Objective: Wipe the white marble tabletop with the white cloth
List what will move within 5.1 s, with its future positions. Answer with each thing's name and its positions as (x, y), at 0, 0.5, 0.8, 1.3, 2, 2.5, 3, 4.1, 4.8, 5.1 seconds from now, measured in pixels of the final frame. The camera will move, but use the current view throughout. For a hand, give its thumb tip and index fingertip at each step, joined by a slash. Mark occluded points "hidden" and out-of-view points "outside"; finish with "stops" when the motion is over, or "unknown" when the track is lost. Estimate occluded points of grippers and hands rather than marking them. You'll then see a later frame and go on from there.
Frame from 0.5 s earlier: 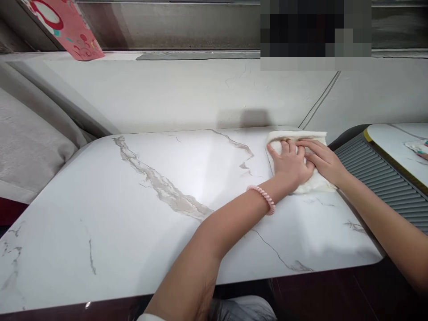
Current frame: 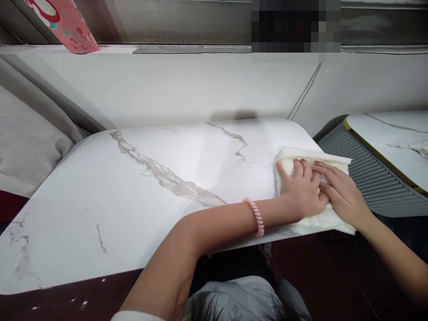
white cloth: (314, 191) (300, 183) (279, 149) (252, 139) (218, 214) (208, 221) (200, 167) (183, 149) (157, 217) (148, 240)
left hand: (326, 188)/(314, 170) (310, 180)/(301, 162) (281, 146)/(279, 136) (257, 136)/(255, 128) (224, 214)/(220, 187) (212, 220)/(211, 191) (199, 166)/(202, 148) (181, 148)/(182, 135) (152, 219)/(159, 189) (149, 238)/(153, 203)
right hand: (321, 182)/(307, 170) (306, 174)/(293, 162) (279, 141)/(270, 135) (256, 132)/(248, 127) (220, 210)/(212, 189) (207, 217)/(200, 195) (199, 159)/(194, 149) (180, 142)/(174, 137) (145, 220)/(145, 194) (137, 241)/(136, 213)

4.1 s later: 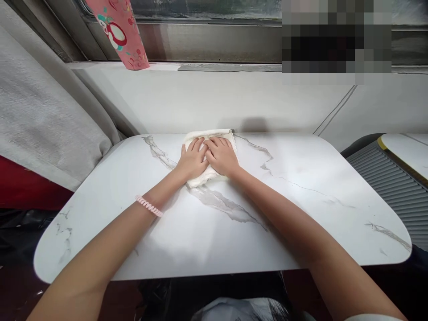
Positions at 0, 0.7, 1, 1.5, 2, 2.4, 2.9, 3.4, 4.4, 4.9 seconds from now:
white cloth: (209, 157) (187, 224) (179, 247) (179, 167) (177, 148) (176, 145) (174, 150) (139, 195) (120, 178) (149, 157)
left hand: (209, 156)/(209, 143) (181, 226)/(189, 196) (179, 245)/(185, 210) (176, 168)/(184, 153) (175, 145)/(183, 137) (174, 141)/(181, 138) (170, 148)/(177, 140) (134, 195)/(144, 174) (116, 177)/(124, 162) (145, 156)/(150, 144)
right hand: (209, 150)/(203, 145) (178, 226)/(177, 200) (171, 248)/(169, 218) (174, 163)/(175, 153) (175, 141)/(174, 134) (174, 137)/(172, 131) (170, 143)/(167, 137) (129, 190)/(129, 177) (110, 172)/(112, 164) (143, 149)/(141, 144)

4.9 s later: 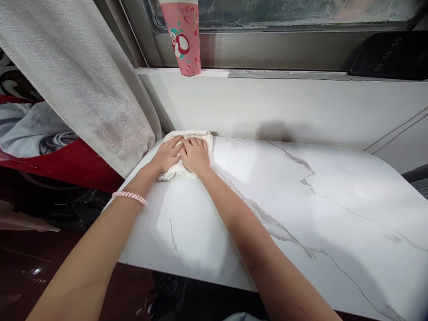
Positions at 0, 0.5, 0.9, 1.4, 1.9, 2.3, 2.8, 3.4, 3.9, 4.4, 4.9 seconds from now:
white cloth: (186, 155) (200, 164) (219, 183) (250, 210) (270, 191) (289, 165) (306, 178) (358, 220) (375, 190) (379, 187) (398, 220)
left hand: (182, 154)/(187, 143) (196, 164)/(199, 151) (217, 181)/(218, 167) (250, 209)/(249, 189) (274, 191)/(270, 174) (296, 164)/(291, 152) (316, 176)/(308, 161) (379, 221)/(362, 197) (396, 187)/(378, 173) (397, 187)/(381, 172) (419, 222)/(396, 199)
right hand: (183, 147)/(181, 142) (198, 158)/(193, 153) (219, 176)/(213, 167) (256, 205)/(246, 190) (276, 186)/(264, 175) (295, 159)/(285, 152) (317, 171)/(303, 163) (378, 214)/(356, 197) (391, 182)/(375, 173) (394, 182)/(378, 172) (412, 213)/(391, 198)

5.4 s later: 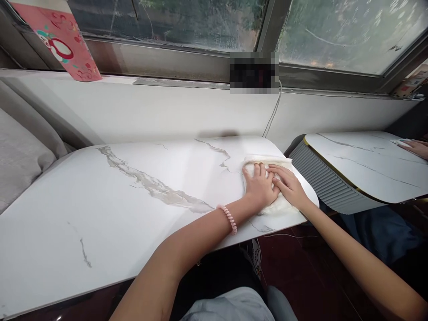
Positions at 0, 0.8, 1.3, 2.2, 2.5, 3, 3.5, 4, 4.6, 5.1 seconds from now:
white cloth: (271, 185) (227, 174) (213, 153) (209, 150) (207, 156) (194, 195) (176, 236) (163, 202) (163, 159) (164, 152)
left hand: (278, 183)/(271, 171) (234, 169)/(230, 159) (216, 150)/(215, 144) (212, 147)/(211, 141) (210, 153)/(209, 147) (196, 193)/(195, 179) (176, 232)/(181, 206) (164, 202)/(165, 182) (160, 158)/(166, 149) (159, 147)/(165, 140)
right hand: (273, 178)/(266, 172) (230, 165)/(224, 162) (215, 147)/(209, 145) (211, 144)/(205, 142) (209, 150)/(203, 147) (195, 187)/(188, 180) (170, 232)/(167, 212) (159, 197)/(154, 187) (160, 152)/(156, 149) (161, 142)/(156, 140)

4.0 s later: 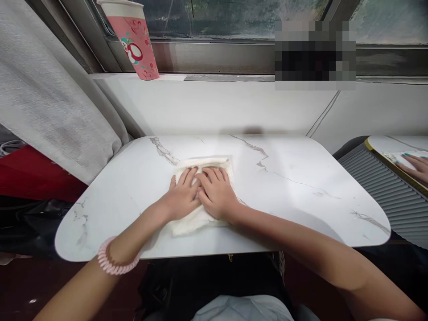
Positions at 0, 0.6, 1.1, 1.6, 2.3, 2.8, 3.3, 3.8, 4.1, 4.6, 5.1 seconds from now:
white cloth: (202, 193) (201, 152) (202, 145) (201, 148) (194, 168) (191, 177) (173, 193) (171, 157) (174, 148) (171, 149) (131, 186)
left hand: (204, 193)/(203, 174) (198, 150)/(203, 142) (198, 141)/(203, 134) (197, 146)/(201, 139) (192, 166)/(194, 154) (188, 175)/(192, 161) (170, 193)/(174, 173) (169, 157)/(174, 147) (171, 144)/(176, 138) (167, 146)/(172, 139) (126, 186)/(133, 170)
right hand: (200, 188)/(195, 178) (200, 145)/(196, 142) (201, 136)/(196, 133) (199, 141)/(195, 139) (190, 161)/(187, 158) (187, 170)/(184, 166) (166, 186)/(164, 178) (168, 152)/(166, 147) (170, 140)/(168, 135) (166, 142)/(164, 137) (117, 183)/(121, 171)

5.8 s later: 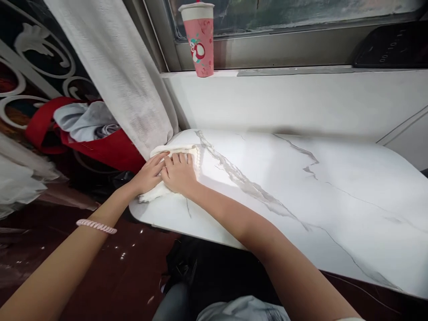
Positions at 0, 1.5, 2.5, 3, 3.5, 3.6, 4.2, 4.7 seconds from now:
white cloth: (171, 171) (222, 186) (252, 177) (277, 149) (282, 164) (283, 174) (323, 217) (324, 168)
left hand: (168, 171)/(175, 158) (217, 186)/(219, 170) (253, 175)/(250, 160) (281, 147)/(279, 139) (287, 164)/(283, 153) (291, 172)/(286, 159) (335, 216)/(321, 188) (338, 164)/(327, 151)
right hand: (164, 167)/(167, 159) (220, 180)/(213, 172) (253, 170)/(244, 162) (281, 143)/(273, 138) (287, 159)/(276, 152) (291, 168)/(279, 160) (319, 201)/(307, 195) (329, 151)/(317, 152)

